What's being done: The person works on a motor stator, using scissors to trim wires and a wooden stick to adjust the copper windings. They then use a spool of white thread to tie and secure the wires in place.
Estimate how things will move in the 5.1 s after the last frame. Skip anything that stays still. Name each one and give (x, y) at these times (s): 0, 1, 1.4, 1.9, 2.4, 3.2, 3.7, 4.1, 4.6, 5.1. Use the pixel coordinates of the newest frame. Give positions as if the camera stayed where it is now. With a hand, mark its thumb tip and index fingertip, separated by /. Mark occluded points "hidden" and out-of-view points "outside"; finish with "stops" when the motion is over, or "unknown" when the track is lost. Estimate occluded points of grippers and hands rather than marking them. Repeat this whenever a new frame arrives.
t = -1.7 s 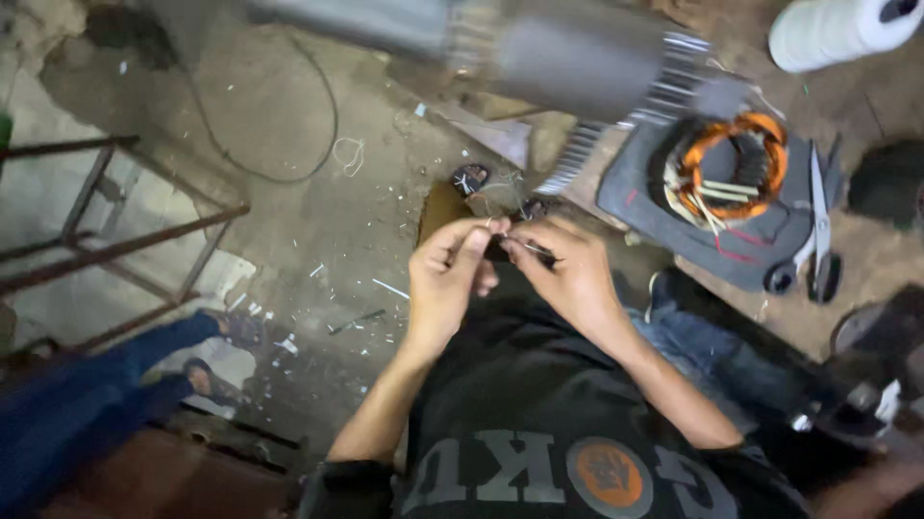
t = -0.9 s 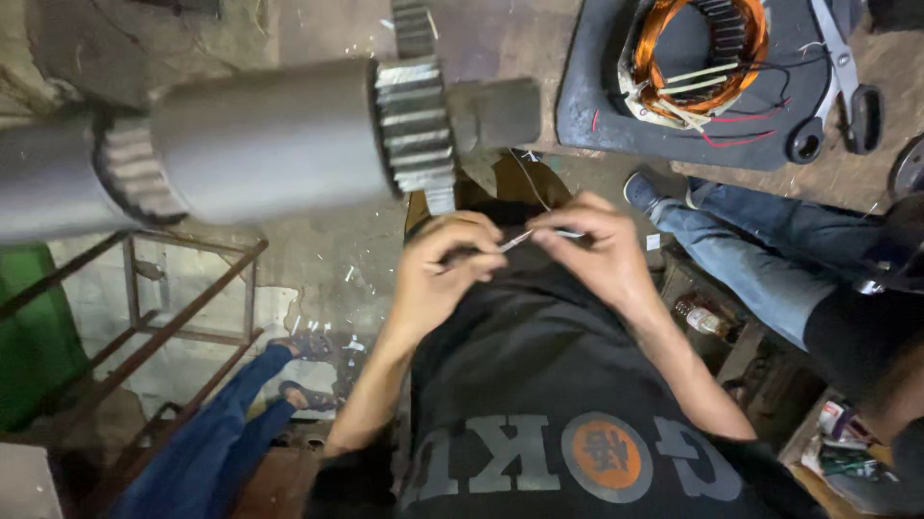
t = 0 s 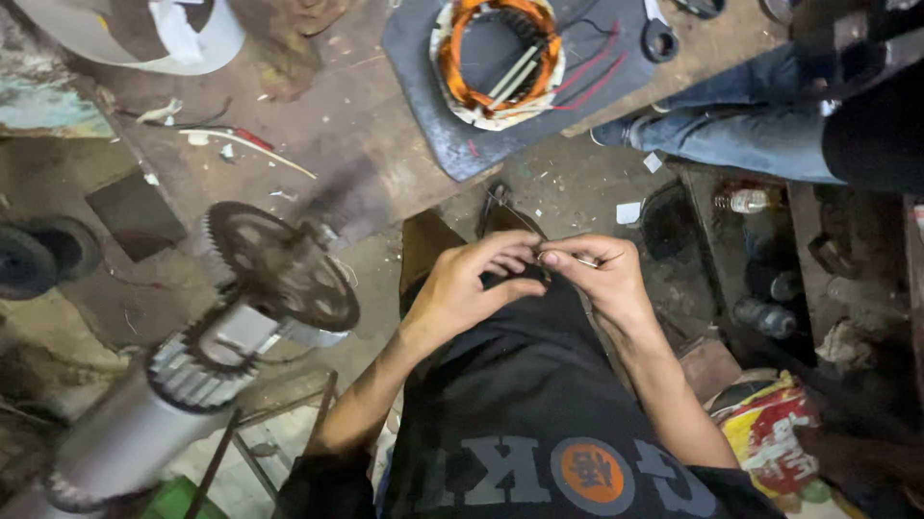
motor stator with copper windings: (498, 58) (498, 58) (498, 58) (485, 29) (476, 52) (536, 56) stops
length of white thread: (566, 258) (553, 299) (580, 230) (538, 143) (556, 124) (546, 102) (576, 169) (566, 182) (607, 155) (587, 175)
left hand: (529, 273)/(529, 234) (484, 293)/(500, 273) (394, 209)/(395, 193) (453, 13)/outside (445, 73)/(418, 40) (458, 155)/(443, 126) (514, 158)/(500, 159) (519, 162)/(503, 156) (525, 127)/(503, 90) (547, 157)/(523, 131)
right hand: (552, 261)/(547, 248) (552, 306)/(553, 282) (561, 242)/(559, 232) (521, 152)/(519, 146) (543, 134)/(543, 128) (547, 113)/(541, 105) (563, 165)/(564, 150) (534, 167)/(532, 146) (591, 136)/(585, 141) (584, 159)/(582, 149)

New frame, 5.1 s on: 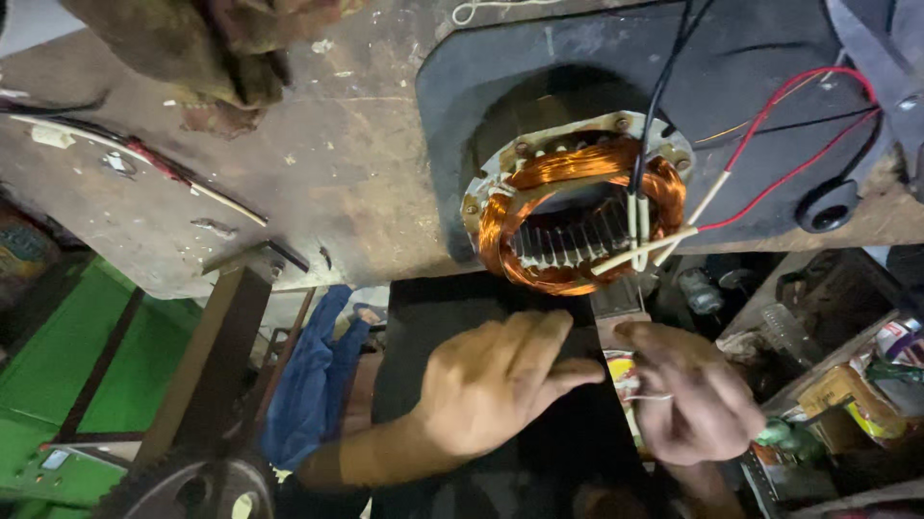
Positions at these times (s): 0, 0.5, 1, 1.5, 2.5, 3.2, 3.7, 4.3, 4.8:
length of white thread: (645, 396) (655, 375) (647, 371) (636, 370) (561, 289) (544, 317) (557, 341) (573, 346) (538, 365)
left hand: (589, 366)/(559, 318) (569, 336)/(548, 319) (577, 335)/(562, 320) (570, 332)/(581, 344) (528, 349)/(556, 340) (538, 404)/(558, 385) (531, 419)/(547, 405) (560, 401)/(566, 387) (536, 435)/(586, 411)
right hand: (647, 352)/(649, 329) (668, 336)/(678, 315) (650, 325)/(669, 314) (653, 326)/(649, 313) (577, 309)/(584, 284) (538, 401)/(525, 389) (546, 375)/(516, 351) (588, 342)/(554, 318) (533, 352)/(514, 353)

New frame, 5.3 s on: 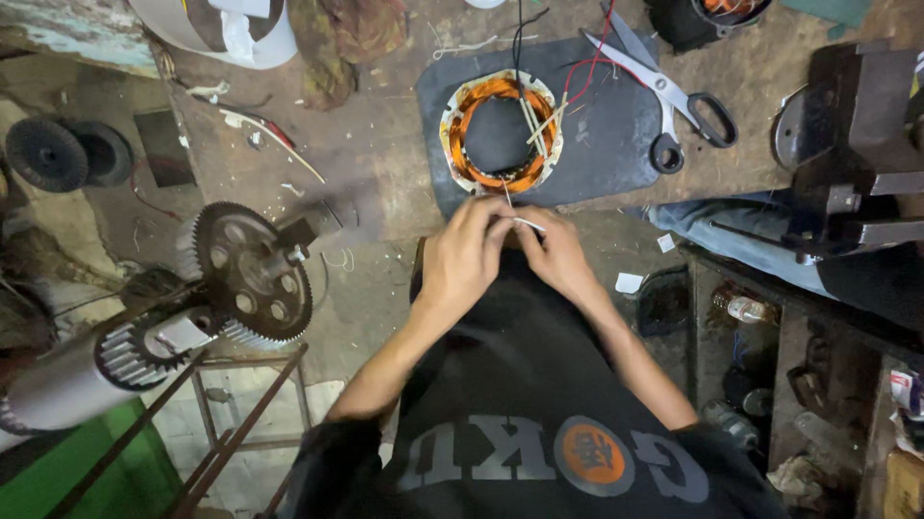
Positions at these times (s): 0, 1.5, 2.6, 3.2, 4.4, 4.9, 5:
length of white thread: (515, 216) (513, 200) (515, 274) (514, 276) (597, 302) (621, 281) (613, 284)
left hand: (505, 218)/(501, 203) (511, 216)/(504, 183) (467, 306)/(464, 258) (498, 308)/(508, 276) (487, 302)/(498, 299) (462, 293)/(471, 288) (454, 295)/(463, 293)
right hand: (516, 226)/(508, 213) (523, 206)/(524, 194) (577, 289)/(574, 277) (544, 288)/(543, 276) (705, 304)/(707, 292) (780, 285)/(789, 276) (768, 283)/(775, 271)

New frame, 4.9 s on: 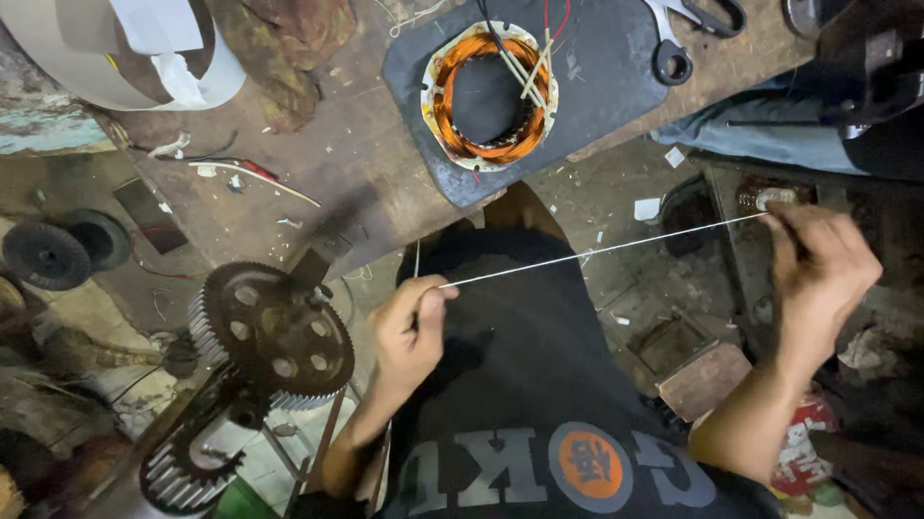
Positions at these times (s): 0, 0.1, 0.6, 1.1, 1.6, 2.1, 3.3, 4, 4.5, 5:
length of white thread: (599, 251) (591, 255) (558, 244) (604, 213) (641, 222) (669, 208) (564, 205) (558, 246) (529, 241) (510, 233)
left hand: (435, 291)/(444, 284) (426, 294)/(437, 290) (477, 268)/(482, 227) (528, 159)/(541, 114) (523, 182)/(526, 165) (524, 196)/(514, 189) (542, 122)/(544, 101) (518, 219)/(534, 203) (517, 259)/(538, 238) (509, 273)/(524, 258)
right hand: (770, 228)/(778, 216) (757, 227)/(763, 214) (604, 205)/(609, 201) (587, 206)/(588, 204) (635, 208)/(630, 216) (638, 206)/(634, 208) (546, 188)/(557, 180) (636, 328)/(619, 331) (596, 308)/(575, 309) (544, 295)/(520, 295)

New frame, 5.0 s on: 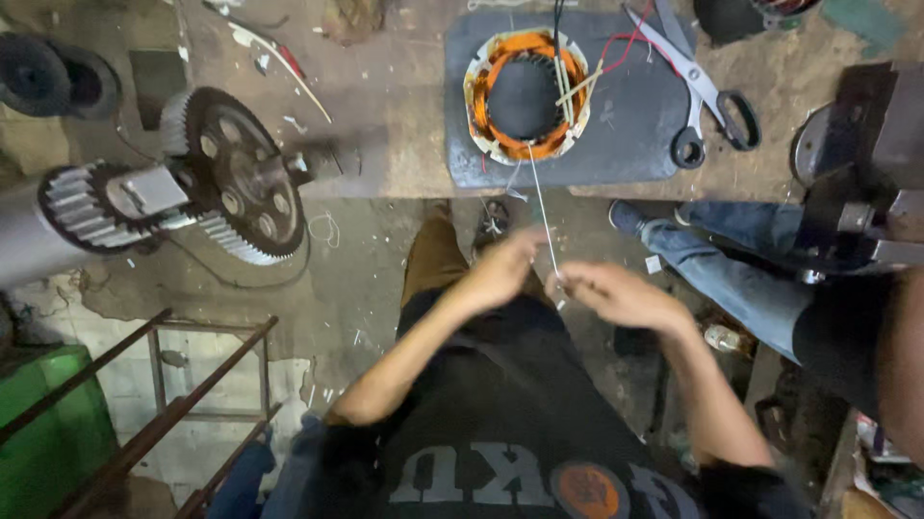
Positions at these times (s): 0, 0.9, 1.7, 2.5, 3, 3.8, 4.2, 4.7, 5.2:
motor stator with copper windings: (527, 95) (527, 95) (527, 95) (527, 95) (527, 95) (514, 87) (513, 101) (500, 97) (492, 70)
length of white thread: (546, 223) (542, 182) (546, 218) (555, 163) (551, 184) (529, 203) (516, 166) (526, 161) (518, 158)
left hand: (537, 262)/(553, 251) (552, 221)/(538, 210) (534, 273)/(545, 264) (533, 170)/(543, 155) (545, 202)/(550, 157) (497, 172)/(516, 144) (506, 154)/(512, 134) (489, 149)/(497, 136) (483, 149)/(495, 128)
right hand: (569, 288)/(544, 285) (549, 183)/(545, 181) (551, 188)/(538, 178) (562, 170)/(580, 159) (553, 192)/(553, 182) (537, 247)/(537, 238) (514, 188)/(533, 176) (555, 189)/(529, 200) (582, 173)/(545, 198)

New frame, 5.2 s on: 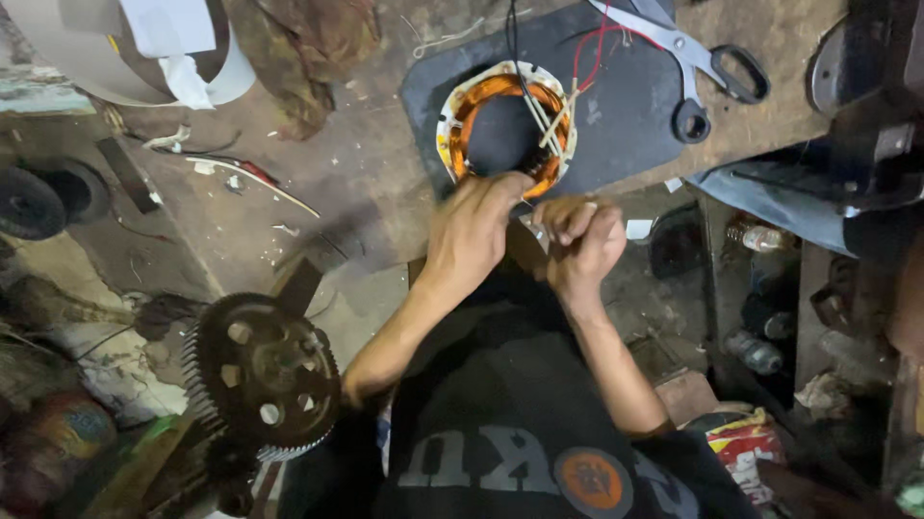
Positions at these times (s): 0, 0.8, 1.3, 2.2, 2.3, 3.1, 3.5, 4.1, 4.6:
motor stator with copper windings: (505, 131) (493, 134) (504, 164) (520, 172) (536, 163) (545, 162) (549, 162) (550, 156) (559, 143)
length of white thread: (541, 208) (518, 213) (526, 229) (550, 240) (561, 233) (583, 242) (579, 250) (585, 236) (593, 219)
left hand: (503, 201)/(514, 182) (491, 183)/(498, 177) (496, 209)/(503, 196) (528, 240)/(552, 216) (539, 232)/(555, 207) (560, 231)/(572, 212) (564, 232)/(574, 212) (566, 227)/(574, 205) (569, 223)/(581, 199)
right hand: (612, 220)/(573, 240) (564, 220)/(542, 228) (531, 237)/(535, 230) (536, 240)/(535, 229) (548, 243)/(546, 235) (562, 238)/(570, 237) (551, 247)/(567, 243) (563, 237)/(579, 230) (577, 240)/(580, 233)

